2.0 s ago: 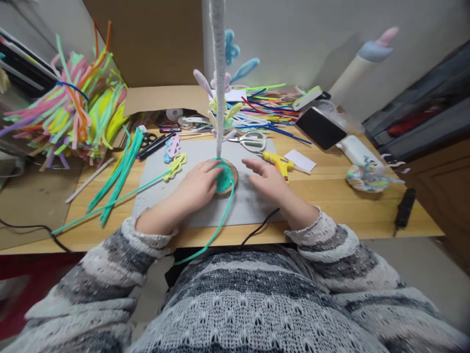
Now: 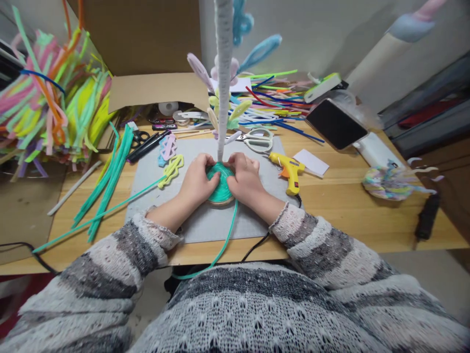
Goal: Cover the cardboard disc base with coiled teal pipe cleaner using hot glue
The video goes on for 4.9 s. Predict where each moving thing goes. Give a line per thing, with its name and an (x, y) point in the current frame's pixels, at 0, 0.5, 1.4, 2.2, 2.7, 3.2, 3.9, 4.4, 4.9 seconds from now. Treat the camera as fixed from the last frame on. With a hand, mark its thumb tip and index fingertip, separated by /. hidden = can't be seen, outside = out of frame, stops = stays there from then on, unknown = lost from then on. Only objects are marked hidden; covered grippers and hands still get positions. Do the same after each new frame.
yellow hot glue gun: (289, 168) (289, 168) (289, 165) (299, 168) (298, 167) (276, 188) (276, 189) (277, 190) (275, 193)
left hand: (216, 174)/(214, 166) (219, 179)/(225, 171) (230, 197)/(229, 198) (233, 214)/(232, 203) (231, 216)/(232, 208) (234, 215)/(234, 212) stops
right hand: (231, 179)/(227, 165) (244, 183)/(240, 170) (284, 176)/(296, 184) (295, 173)/(292, 192) (279, 178)/(275, 177) (265, 193)/(267, 202) (263, 194)/(263, 199) (263, 195)/(263, 200) (262, 199)/(261, 201)

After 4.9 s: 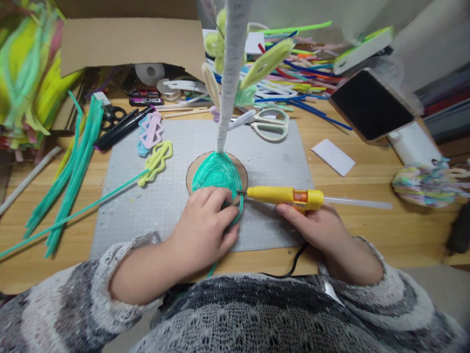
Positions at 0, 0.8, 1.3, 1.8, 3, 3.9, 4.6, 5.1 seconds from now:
yellow hot glue gun: (291, 197) (293, 205) (296, 204) (306, 172) (312, 172) stops
left hand: (238, 223)/(236, 216) (236, 222)/(233, 218) (237, 223)/(232, 222) (239, 222)/(235, 220) (233, 209)/(228, 211) (242, 210)/(239, 212) (231, 209)/(233, 211) (224, 213)/(225, 213)
right hand: (274, 206)/(270, 205) (273, 213)/(280, 222) (279, 209)/(284, 214) (314, 176)/(323, 191) (254, 209)/(230, 194) (252, 202)/(229, 187) (243, 197)/(226, 186) (242, 197)/(227, 189)

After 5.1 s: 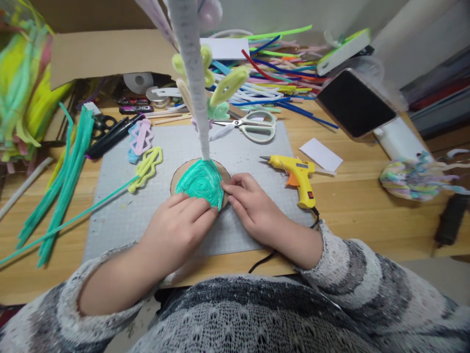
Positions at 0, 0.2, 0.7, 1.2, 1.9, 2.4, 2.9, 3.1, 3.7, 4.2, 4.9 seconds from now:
right hand: (230, 199)/(216, 192) (230, 199)/(216, 191) (229, 199)/(215, 190) (230, 199)/(215, 190) (243, 195)/(230, 186) (244, 203)/(231, 196) (243, 204)/(230, 194) (242, 208)/(225, 198) (245, 210)/(230, 207) (237, 207)/(219, 201) (237, 203)/(216, 198)

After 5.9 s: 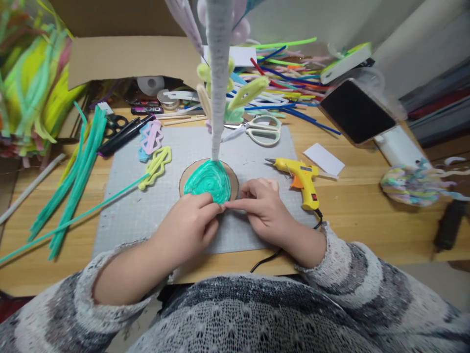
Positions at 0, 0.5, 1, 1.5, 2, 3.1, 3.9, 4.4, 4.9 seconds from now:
left hand: (217, 214)/(223, 214) (217, 215)/(224, 213) (221, 214)/(220, 209) (221, 212)/(223, 206) (220, 212)/(222, 207) (220, 208)/(225, 197) (221, 210)/(221, 204) (221, 211)/(230, 201) (222, 210)/(231, 199)
right hand: (246, 203)/(224, 205) (247, 200)/(225, 200) (245, 201)/(227, 201) (242, 205)/(221, 205) (235, 210)/(224, 208) (240, 212)/(226, 214) (248, 212)/(231, 210) (253, 207)/(241, 201) (249, 210)/(231, 198)

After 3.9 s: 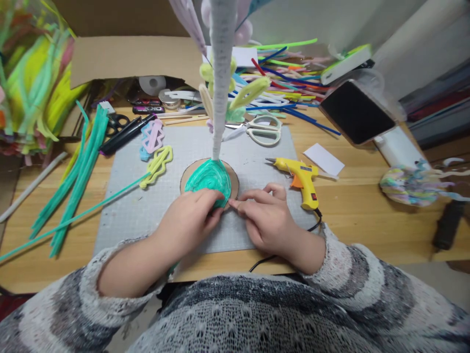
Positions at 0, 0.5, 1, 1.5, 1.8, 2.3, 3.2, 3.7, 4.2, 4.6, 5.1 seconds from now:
yellow hot glue gun: (302, 174) (302, 174) (302, 174) (302, 174) (302, 174) (299, 173) (307, 170) (333, 192) (290, 183) (302, 177) (293, 194)
disc base with white decorated stem: (210, 183) (209, 183) (210, 183) (210, 181) (210, 183) (210, 187) (211, 185) (209, 189) (217, 192) (218, 189) (222, 189)
coiled teal pipe cleaner: (217, 185) (217, 187) (217, 186) (216, 185) (216, 185) (218, 196) (219, 203) (214, 200) (224, 197) (228, 196) (235, 198)
left hand: (221, 209)/(221, 203) (222, 211)/(230, 200) (222, 209)/(231, 198) (222, 209)/(230, 199) (221, 209)/(229, 199) (215, 200)/(229, 195) (225, 198)/(226, 200) (193, 208)/(201, 178) (198, 231)/(202, 197) (229, 229)/(219, 222) (232, 189)/(225, 195)
right hand: (248, 211)/(232, 209) (253, 206)/(242, 201) (249, 210)/(231, 197) (244, 210)/(226, 178) (248, 203)/(232, 178) (309, 184)/(311, 177) (304, 176)/(310, 183) (320, 216)/(315, 202) (272, 207)/(273, 190) (279, 198)/(279, 187) (283, 203)/(279, 213)

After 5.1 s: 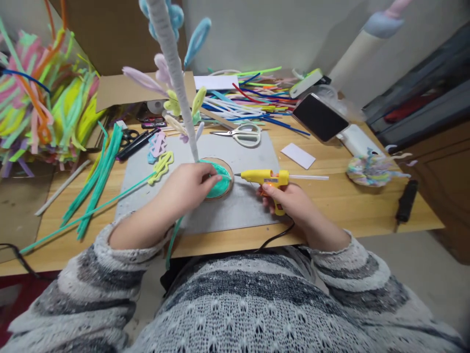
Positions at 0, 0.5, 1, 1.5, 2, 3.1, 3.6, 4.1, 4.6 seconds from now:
yellow hot glue gun: (269, 179) (270, 181) (278, 182) (269, 182) (264, 181) (264, 185) (263, 192) (257, 200) (247, 203)
coiled teal pipe cleaner: (222, 184) (225, 185) (229, 193) (221, 185) (219, 184) (217, 185) (216, 184) (212, 184) (211, 186)
left hand: (219, 177)/(215, 184) (221, 179)/(229, 177) (228, 185)/(232, 188) (232, 176)/(233, 179) (229, 170)/(230, 172) (231, 170)/(232, 175) (229, 173)/(233, 173) (225, 177)/(233, 173) (225, 176)/(233, 173)
right hand: (259, 186)/(260, 196) (260, 187)/(259, 197) (268, 185)/(265, 195) (260, 187)/(257, 197) (254, 188)/(256, 197) (254, 192)/(250, 197) (254, 201)/(253, 209) (247, 208)/(242, 209) (237, 213)/(235, 215)

